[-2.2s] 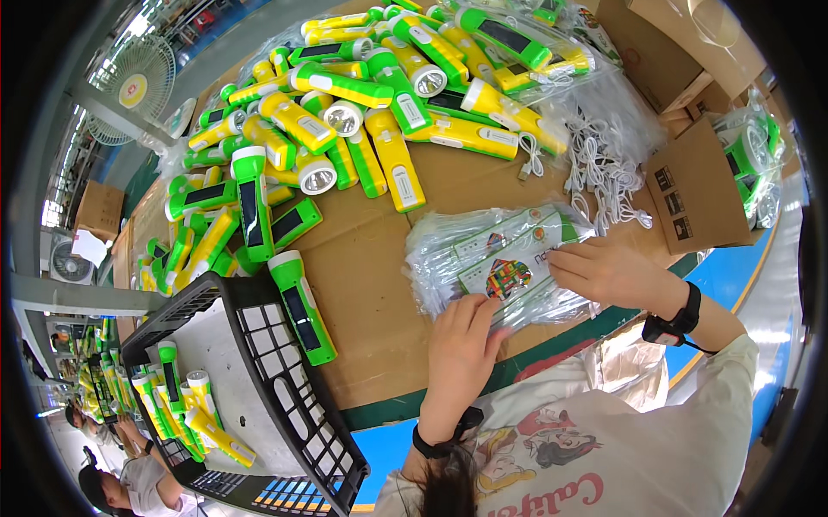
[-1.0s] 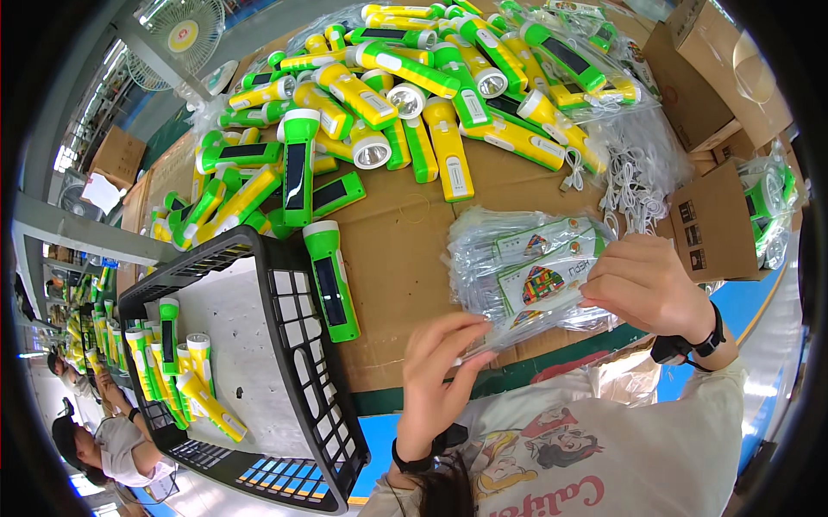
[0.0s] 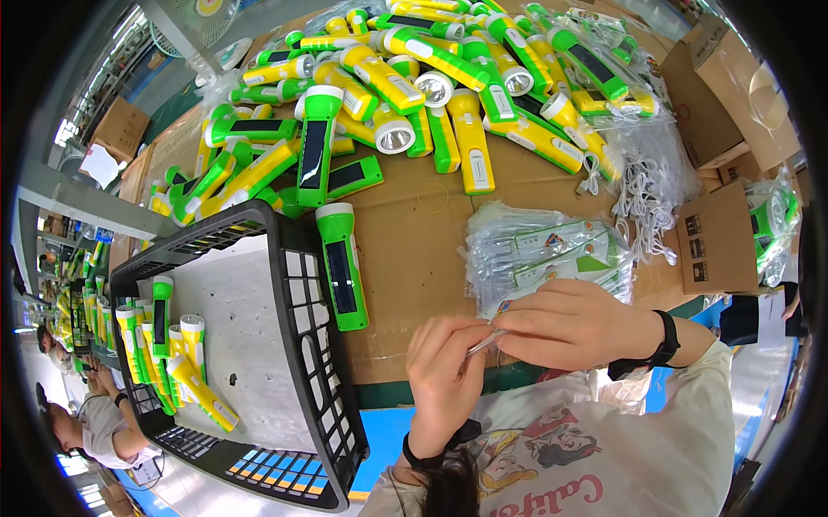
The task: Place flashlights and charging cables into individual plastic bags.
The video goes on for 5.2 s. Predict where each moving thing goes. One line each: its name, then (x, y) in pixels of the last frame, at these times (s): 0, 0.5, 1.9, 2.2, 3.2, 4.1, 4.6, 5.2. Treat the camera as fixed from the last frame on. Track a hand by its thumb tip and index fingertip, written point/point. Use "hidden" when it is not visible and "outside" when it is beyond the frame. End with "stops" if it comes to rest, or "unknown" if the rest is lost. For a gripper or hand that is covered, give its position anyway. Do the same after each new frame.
clear plastic bag with printed card: (511, 323) (523, 327) (568, 372) (547, 334) (585, 292) (540, 293) (532, 312) (540, 302)
green and yellow flashlight: (343, 266) (343, 266) (561, 180) (693, 285) (585, 302) (538, 290) (530, 300) (530, 296)
coiled white charging cable: hidden hidden hidden hidden hidden (583, 248) (509, 299) (494, 299)
left hand: (481, 341)/(486, 330) (491, 345)/(493, 336) (484, 423)/(491, 409) (506, 397)/(516, 383) (528, 345)/(532, 335) (479, 314)/(480, 293) (482, 273)/(489, 251) (479, 265)/(491, 270)
right hand: (524, 345)/(514, 338) (525, 332)/(525, 312) (568, 235)/(526, 187) (661, 355)/(640, 290) (590, 307)/(584, 294) (600, 269)/(604, 257) (524, 312)/(508, 289) (544, 293)/(539, 275)

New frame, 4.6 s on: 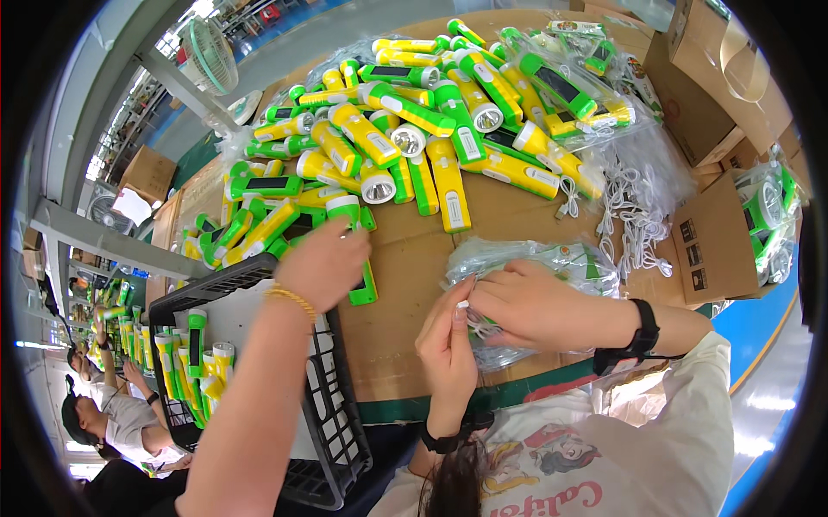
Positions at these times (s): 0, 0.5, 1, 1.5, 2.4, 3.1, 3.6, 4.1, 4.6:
clear plastic bag with printed card: (505, 336) (512, 328) (515, 347) (453, 323) (577, 62) stops
green and yellow flashlight: (498, 326) (499, 323) (480, 324) (457, 325) (579, 65) stops
clear plastic bag with printed card: (534, 303) (534, 303) (534, 303) (534, 303) (534, 303) (565, 280) (566, 286) (580, 281) (545, 314)
coiled white charging cable: (483, 326) (465, 326) (445, 327) (424, 327) hidden hidden hidden hidden hidden
left hand: (455, 304)/(464, 283) (453, 297)/(467, 300) (476, 323)/(480, 318) (334, 317)/(365, 320) (528, 346)/(530, 305) (526, 357)/(530, 303) (532, 349)/(530, 301) (508, 341)/(501, 333) (522, 346)/(521, 342)
right hand: (500, 336)/(479, 317) (513, 319)/(504, 303) (490, 347)/(497, 323) (564, 305)/(566, 300) (608, 95)/(612, 86) (589, 329)/(579, 313) (590, 317)/(580, 302) (627, 321)/(627, 305) (586, 336)/(587, 326)

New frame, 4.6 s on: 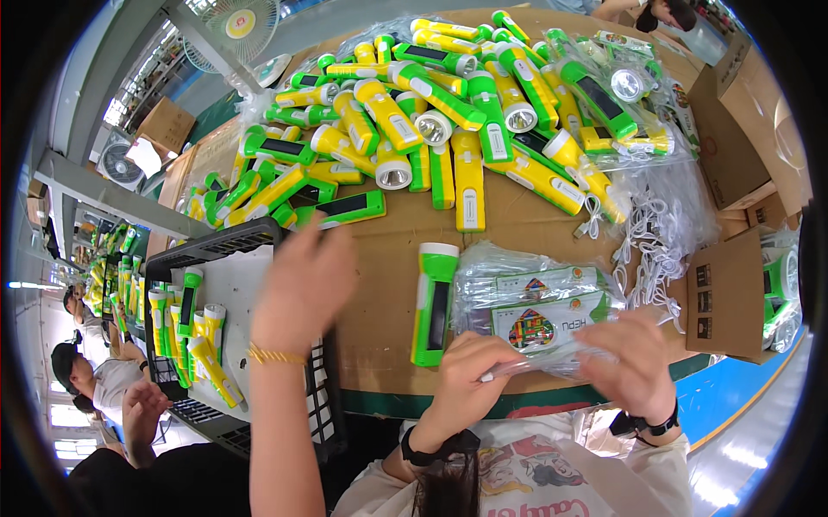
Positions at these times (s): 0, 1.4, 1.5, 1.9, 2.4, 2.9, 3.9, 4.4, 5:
green and yellow flashlight: (433, 305) (451, 304) (571, 253) (603, 387) (585, 351) (560, 338) (528, 346) (550, 373) (474, 341)
clear plastic bag with printed card: (550, 355) (514, 425) (519, 405) (557, 316) (580, 344) (561, 338) (537, 346) (551, 369) (470, 337)
coiled white charging cable: (590, 217) (590, 217) (590, 217) (590, 217) (590, 217) (590, 217) (517, 330) (480, 328) (430, 324)
left hand: (516, 364)/(516, 360) (452, 475)/(459, 461) (452, 464)/(460, 449) (505, 392)/(517, 378) (533, 409)/(534, 403) (510, 362)/(522, 342) (493, 323)/(513, 309) (513, 301)/(517, 304) (361, 290)/(385, 309)
right hand: (584, 368)/(587, 358) (475, 300)/(449, 281) (540, 311)/(524, 252) (605, 392)/(594, 364) (608, 349)/(610, 335) (639, 289)/(632, 261) (540, 345)/(545, 330) (520, 318)/(539, 298) (570, 364)/(583, 357)

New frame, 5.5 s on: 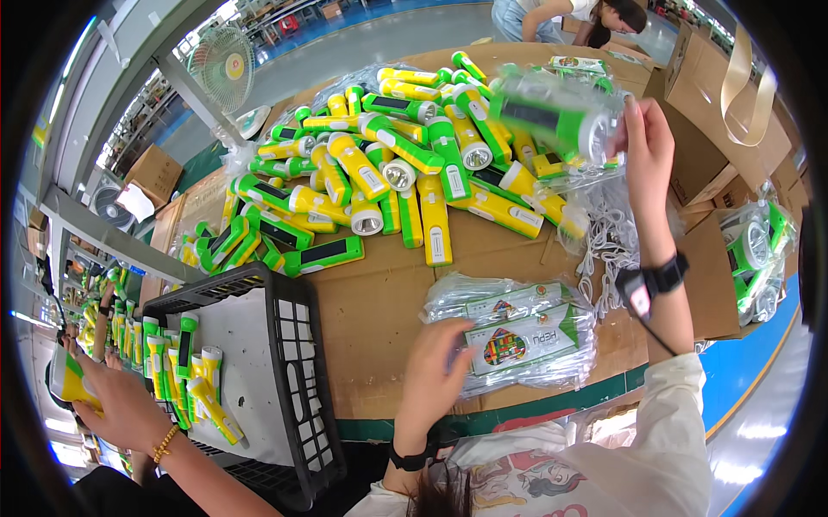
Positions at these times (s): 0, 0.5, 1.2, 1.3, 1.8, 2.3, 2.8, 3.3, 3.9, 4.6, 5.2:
green and yellow flashlight: (554, 119) hidden hidden hidden hidden (524, 79) stops
clear plastic bag with printed card: (556, 116) hidden hidden hidden hidden (524, 78) stops
clear plastic bag with printed card: (520, 343) (520, 343) (518, 333) (519, 335) (543, 330) (524, 351) (481, 365) (417, 390) (426, 383) (497, 359) (492, 350)
green and yellow flashlight: (433, 220) (433, 220) (433, 220) (433, 220) (433, 220) (433, 220) (433, 220) (445, 213) (464, 298) (501, 360) (491, 353)
left hand: (476, 353)/(467, 323) (500, 391)/(497, 316) (531, 381)/(534, 346) (539, 379)/(540, 346) (478, 366)/(475, 363) (496, 382)/(491, 377) (466, 398)/(466, 392) (424, 427)/(422, 423) (429, 424)/(427, 415) (466, 416)/(453, 410) (450, 388)/(442, 352)
right hand: (627, 103)/(621, 117) (556, 364)/(535, 342) (557, 371)/(544, 353) (556, 373)/(543, 356) (600, 364)/(601, 352) (532, 391)/(537, 377) (521, 371)/(539, 351) (430, 230)/(458, 192) (476, 341)/(438, 271) (504, 377)/(492, 354) (600, 270)/(591, 256)

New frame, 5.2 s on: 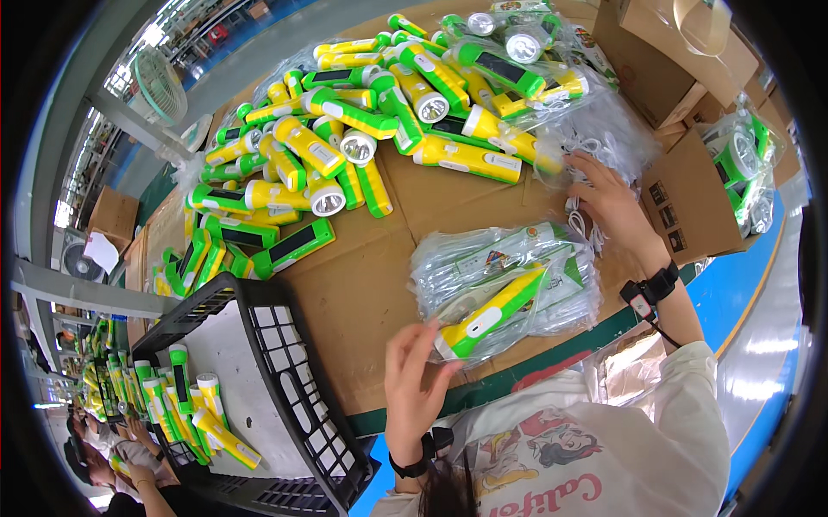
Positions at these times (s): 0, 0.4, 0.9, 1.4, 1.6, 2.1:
clear plastic bag with printed card: (494, 310) (482, 326) (460, 326) (450, 327) (447, 335) (458, 364)
green and yellow flashlight: (492, 313) (484, 322) (458, 330) (452, 332) (444, 339) (444, 382)
coiled white charging cable: (577, 213) (460, 347) (443, 329) (438, 323) hidden hidden
left hand: (458, 360)/(440, 324) (439, 363)/(431, 332) (395, 328)/(405, 328) (381, 333)/(402, 329) (378, 324)/(394, 317) (390, 349)/(402, 342)
right hand: (586, 204)/(573, 191) (497, 338)/(484, 332) (470, 337)/(454, 320) (464, 342)/(448, 308) (410, 345)/(406, 307) (420, 353)/(436, 328)

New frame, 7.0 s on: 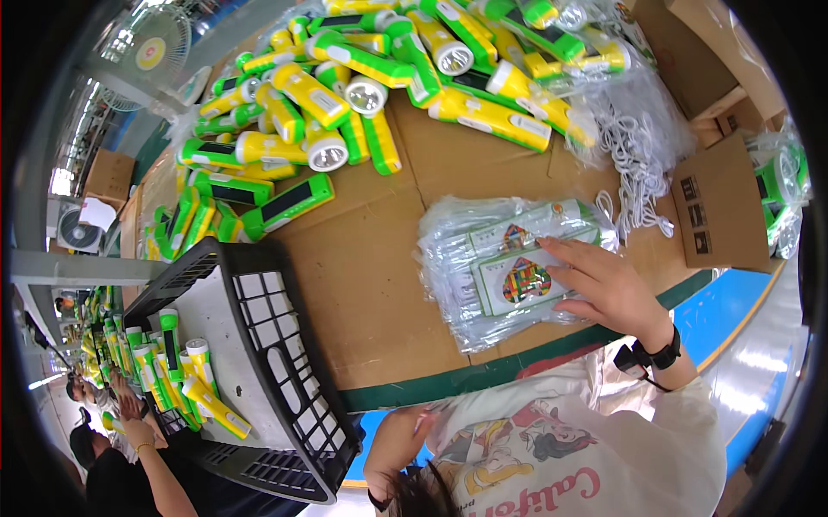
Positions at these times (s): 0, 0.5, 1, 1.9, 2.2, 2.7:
clear plastic bag with printed card: (530, 278) (530, 278) (535, 269) (527, 303) (534, 267) (500, 308)
left hand: (433, 422)/(429, 401) (530, 339)/(534, 296) (537, 311)/(537, 283) (465, 337)/(459, 331) (464, 330)/(455, 331) (466, 337)/(464, 327)
right hand: (566, 310)/(556, 271) (571, 313)/(553, 285) (594, 280)/(598, 272) (581, 277)/(590, 259) (529, 315)/(510, 316) (505, 341)/(481, 329)

